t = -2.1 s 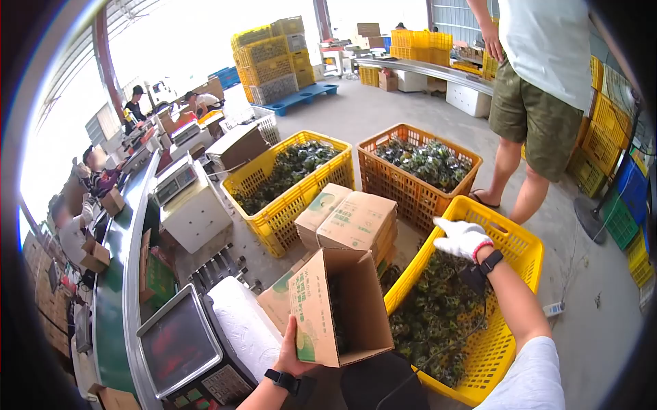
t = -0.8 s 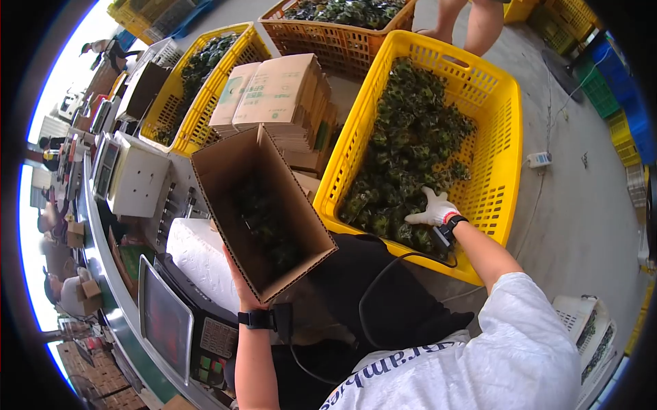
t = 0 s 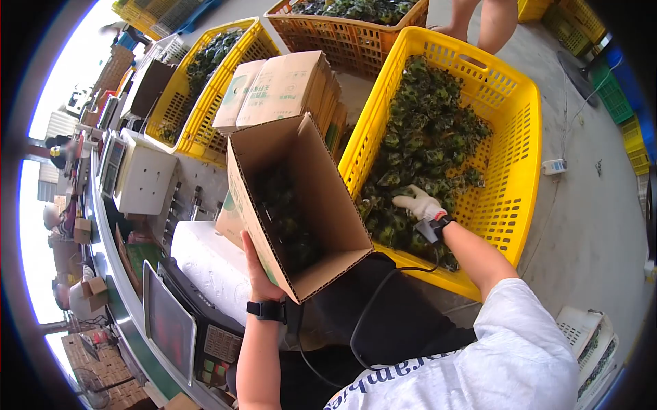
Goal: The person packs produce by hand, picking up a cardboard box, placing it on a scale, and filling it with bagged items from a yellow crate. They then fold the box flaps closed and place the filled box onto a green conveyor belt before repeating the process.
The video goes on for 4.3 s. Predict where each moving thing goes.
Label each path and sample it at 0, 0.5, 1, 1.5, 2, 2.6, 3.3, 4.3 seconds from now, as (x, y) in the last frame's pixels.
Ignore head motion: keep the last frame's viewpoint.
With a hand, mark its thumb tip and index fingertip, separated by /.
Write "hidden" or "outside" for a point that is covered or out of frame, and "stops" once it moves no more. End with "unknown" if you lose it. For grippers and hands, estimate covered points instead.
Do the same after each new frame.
printed cardboard box: (296, 207) (309, 198) (298, 200) (264, 225) (257, 246) (275, 239) (214, 236) (148, 335)
handful of bagged limes: (403, 200) (436, 162) (293, 190) (266, 212) (257, 232) (269, 232) hidden hidden
handful of bagged limes: hidden hidden hidden hidden (411, 215) (429, 222) (124, 296) hidden
left hand: (238, 237)/(267, 225) (247, 226)/(285, 215) (255, 233)/(282, 224) (257, 247)/(286, 237) (238, 255)/(268, 239) (229, 270)/(259, 251) (195, 304)/(221, 271) (168, 343)/(174, 318)
right hand: (399, 196)/(403, 184) (454, 122)/(408, 128) (393, 171)/(393, 153) (393, 217)/(396, 193) (413, 229)/(409, 201) (427, 239)/(422, 213) (159, 337)/(109, 265) (132, 372)/(125, 357)

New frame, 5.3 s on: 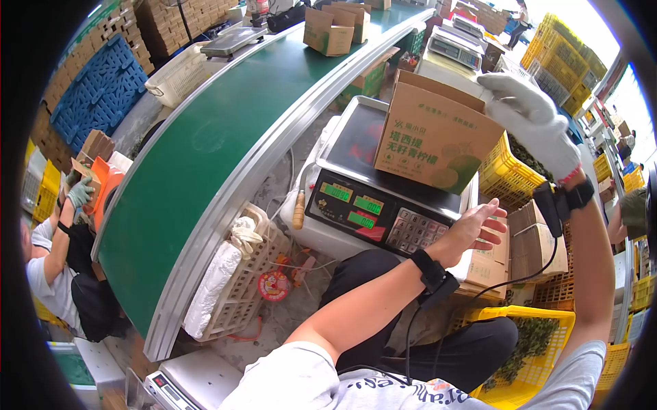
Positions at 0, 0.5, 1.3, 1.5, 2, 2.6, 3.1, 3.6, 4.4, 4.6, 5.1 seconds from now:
bagged green lime: hidden hidden hidden (484, 333) (508, 358) (501, 358) (486, 366) (496, 318) (459, 64) (470, 73) (503, 76)
left hand: (495, 200)/(503, 217) (504, 212)/(511, 230) (510, 231)/(507, 246) (509, 234)/(505, 249) (498, 238)/(494, 251) (492, 238)/(488, 252) (493, 238)/(491, 252) (505, 257)/(506, 269) (509, 246)/(512, 261) stops
right hand: (497, 109)/(487, 86) (551, 288)/(549, 290) (478, 335)/(491, 317) (479, 342)/(488, 327) (517, 356)/(515, 350) (513, 358)/(502, 361) (484, 366)/(485, 367) (474, 362)/(472, 361) (479, 72)/(471, 45) (467, 66)/(456, 51) (496, 44)/(489, 34)

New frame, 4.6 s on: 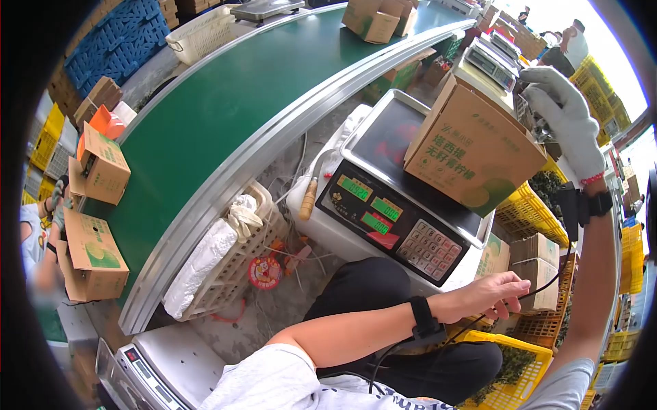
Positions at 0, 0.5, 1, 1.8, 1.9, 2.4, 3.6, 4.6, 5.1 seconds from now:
printed cardboard box: (472, 146) (472, 146) (472, 146) (472, 146) (471, 148) (463, 161) (450, 162) (449, 166) (462, 162)
bagged green lime: (532, 102) (560, 115) (584, 146) hidden hidden hidden hidden hidden hidden
left hand: (526, 280)/(523, 295) (528, 281)/(524, 297) (528, 279)/(525, 296) (489, 155)/(466, 101) (474, 136)/(453, 79) (457, 161)/(464, 145) (460, 180)/(462, 134) (433, 142)/(433, 145) (435, 140)/(421, 139)
right hand: (532, 94)/(523, 75) (562, 82)/(556, 69) (595, 120)/(591, 101) (536, 197)/(553, 165) (526, 174)/(542, 146) (498, 209)/(505, 191) (476, 161)/(478, 156) (500, 206)/(503, 175) (525, 180)/(515, 161)

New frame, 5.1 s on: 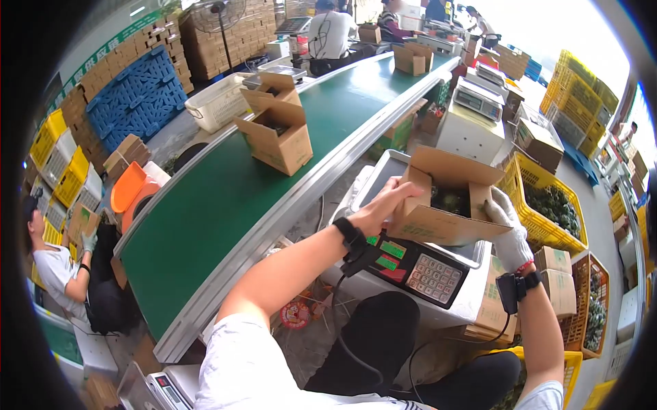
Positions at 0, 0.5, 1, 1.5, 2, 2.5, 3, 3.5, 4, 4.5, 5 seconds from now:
printed cardboard box: (449, 200) (221, 161) (382, 77) stops
printed cardboard box: (495, 302) (495, 302) (495, 302) (525, 298) (526, 305) (528, 301) (525, 307) (519, 304) (515, 300) (518, 314) (521, 304)
left hand: (414, 187)/(408, 188) (213, 165)/(219, 175) (223, 154)/(217, 169) (516, 270)/(512, 249) (538, 269)/(520, 248) (530, 274)/(519, 251) (529, 309)/(531, 274) (511, 305)/(516, 290) (513, 299)/(512, 286) (506, 320)/(544, 300) (520, 310)/(547, 285)
right hand: (494, 200)/(489, 187) (535, 256)/(530, 249) (521, 322)/(526, 320) (536, 314)/(541, 310) (545, 331)/(551, 323) (554, 316)/(550, 317) (548, 309)/(545, 302) (534, 314)/(544, 301) (531, 323)/(532, 307) (528, 330)/(530, 317) (528, 396)/(528, 403)

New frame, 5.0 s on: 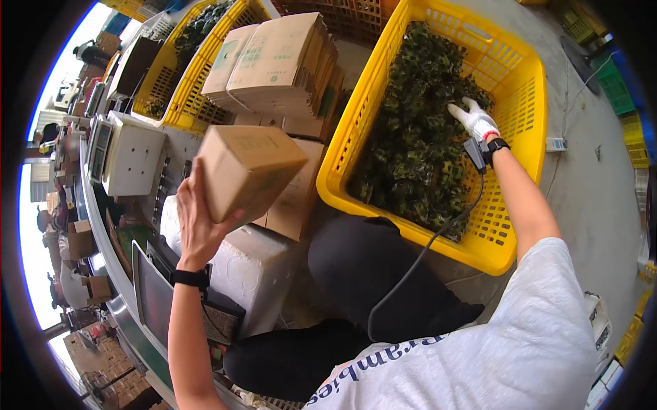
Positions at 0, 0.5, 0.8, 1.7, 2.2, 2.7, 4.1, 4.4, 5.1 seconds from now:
printed cardboard box: (249, 172) (397, 102) (429, 128) (420, 140) (433, 119) (371, 94) (167, 261) (133, 330) (141, 341)
handful of bagged limes: hidden hidden hidden (447, 164) (435, 148) (399, 108) (186, 282) hidden hidden
left hand: (238, 212)/(197, 161) (374, 99)/(326, 81) (422, 117)/(376, 108) (414, 123)/(372, 128) (395, 96)/(395, 123) (288, 104)/(340, 100) (172, 331)/(183, 301) (159, 368)/(146, 324) (158, 341)/(168, 313)
right hand: (447, 104)/(462, 95) (429, 114)/(443, 105) (457, 130)/(458, 129) (443, 163)/(434, 139) (475, 124)/(464, 111) (528, 12)/outside (260, 167)/(244, 137) (113, 374)/(97, 356) (141, 360)/(129, 348)

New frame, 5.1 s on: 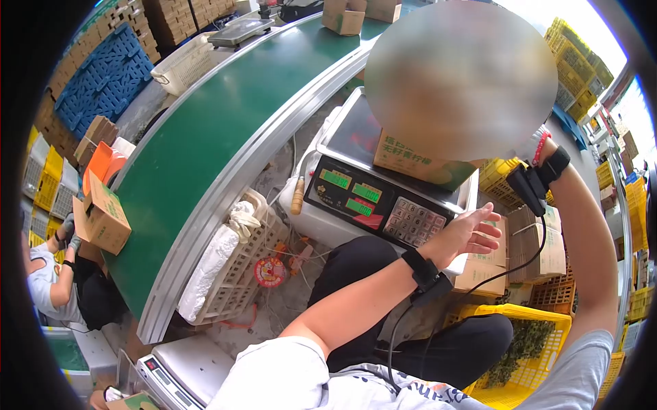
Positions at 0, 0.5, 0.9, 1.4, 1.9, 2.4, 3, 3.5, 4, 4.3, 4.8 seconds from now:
printed cardboard box: (431, 138) (431, 138) (431, 138) (431, 138) (442, 130) (437, 133) (438, 138) (206, 133) (225, 128) (265, 97) (265, 97)
flat printed cardboard box: (483, 264) (483, 264) (483, 264) (483, 264) (483, 264) (483, 264) (483, 264) (483, 264) (483, 264) (483, 264) (492, 248)
handful of bagged limes: hidden hidden hidden hidden hidden (438, 113) (313, 117) (233, 133) hidden hidden hidden
left hand: (489, 203)/(498, 221) (488, 201)/(495, 220) (498, 223)/(500, 240) (453, 161)/(453, 165) (415, 111)/(405, 80) (420, 128)/(411, 121) (405, 110)/(395, 123) (173, 147)/(196, 148) (155, 128)/(167, 127) (128, 139)/(133, 140) (518, 244)/(521, 218)
right hand: (463, 152)/(448, 119) (574, 176)/(566, 156) (517, 326)/(510, 332) (523, 329)/(525, 327) (477, 149)/(490, 118) (470, 159)/(468, 145) (488, 159)/(469, 159) (454, 179)/(438, 151) (510, 257)/(512, 254) (492, 275)/(498, 285) (510, 267)/(516, 265)

